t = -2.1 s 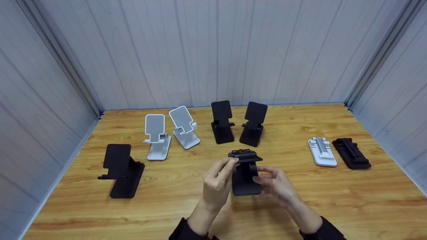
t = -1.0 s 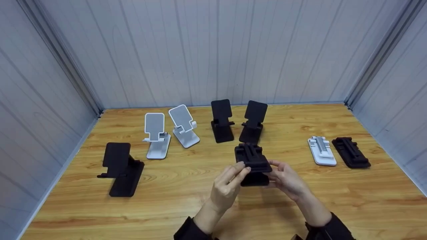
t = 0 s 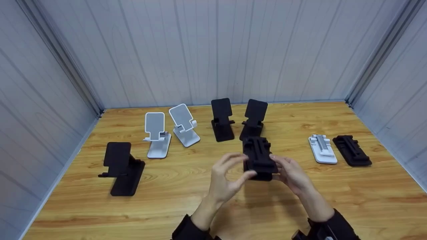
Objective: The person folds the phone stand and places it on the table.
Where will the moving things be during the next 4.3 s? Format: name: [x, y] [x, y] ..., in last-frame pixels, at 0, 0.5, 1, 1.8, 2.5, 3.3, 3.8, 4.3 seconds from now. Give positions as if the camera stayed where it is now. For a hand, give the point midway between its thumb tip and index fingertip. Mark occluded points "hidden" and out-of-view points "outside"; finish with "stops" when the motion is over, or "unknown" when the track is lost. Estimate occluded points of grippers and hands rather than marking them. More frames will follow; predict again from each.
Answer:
black folding phone stand: [258, 159] [259, 157] [258, 158] [264, 158] [288, 148] stops
black folding phone stand: [254, 121] [254, 121] [254, 121] [254, 121] [254, 121] [255, 121] [255, 127] [252, 143]
left hand: [249, 162] [248, 163] [247, 167] [252, 167] [245, 133] [243, 126] [246, 132] [240, 149]
right hand: [265, 157] [266, 156] [263, 157] [269, 157] [296, 145] stops

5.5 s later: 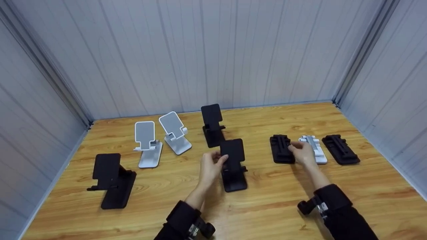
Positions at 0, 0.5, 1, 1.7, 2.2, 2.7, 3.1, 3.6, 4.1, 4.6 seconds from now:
black folding phone stand: [234, 165] [237, 161] [243, 159] [242, 163] [240, 164] [239, 165] [237, 167] [239, 166] stops
left hand: [224, 154] [227, 150] [233, 149] [235, 155] [233, 156] [230, 155] [227, 153] [228, 141] [227, 140] [230, 144]

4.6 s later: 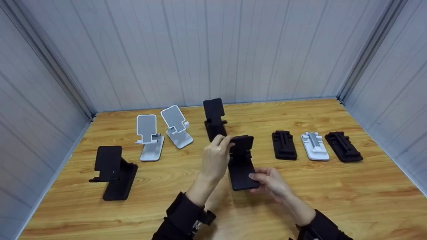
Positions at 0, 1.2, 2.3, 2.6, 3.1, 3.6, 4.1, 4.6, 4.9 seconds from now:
black folding phone stand: [242, 163] [250, 161] [255, 159] [256, 159] [251, 161] [248, 157] [252, 145] stops
left hand: [231, 139] [241, 161] [246, 159] [241, 160] [239, 168] [237, 164] [219, 138] [211, 124] [210, 124]
right hand: [246, 173] [252, 163] [262, 157] [262, 156] [257, 158] [254, 160] [260, 146] [260, 141] [258, 142]

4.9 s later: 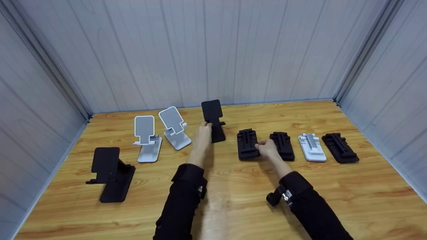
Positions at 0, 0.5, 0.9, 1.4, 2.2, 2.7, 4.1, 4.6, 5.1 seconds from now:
black folding phone stand: [213, 121] [212, 121] [217, 128] [221, 132] [236, 144] [239, 152] [237, 155] stops
left hand: [208, 125] [206, 126] [208, 132] [212, 135] [224, 151] [229, 152] [229, 145] [225, 143] [226, 132]
right hand: [256, 143] [256, 145] [258, 147] [258, 144] [241, 157] [241, 166] stops

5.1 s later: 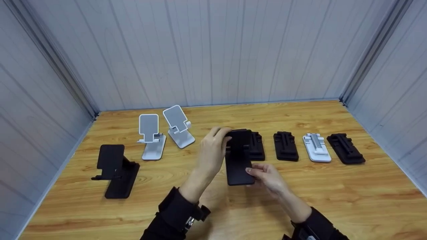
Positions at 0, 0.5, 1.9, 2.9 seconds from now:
black folding phone stand: [239, 157] [243, 158] [248, 158] [249, 157]
left hand: [229, 131] [232, 140] [238, 164] [237, 161]
right hand: [243, 167] [246, 163] [253, 156] [256, 156]

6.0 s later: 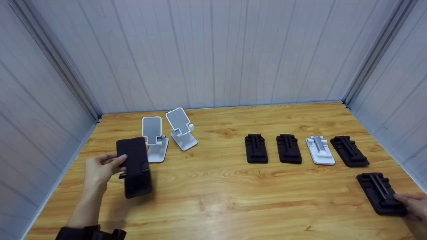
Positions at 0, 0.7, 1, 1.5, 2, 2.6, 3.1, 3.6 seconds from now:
black folding phone stand: [135, 167] [191, 158] [210, 157] [234, 159] [244, 162] [243, 163] [241, 164] [239, 165]
left hand: [124, 155] [179, 145] [199, 144] [223, 147] [236, 153] [237, 156] [233, 152] [230, 149]

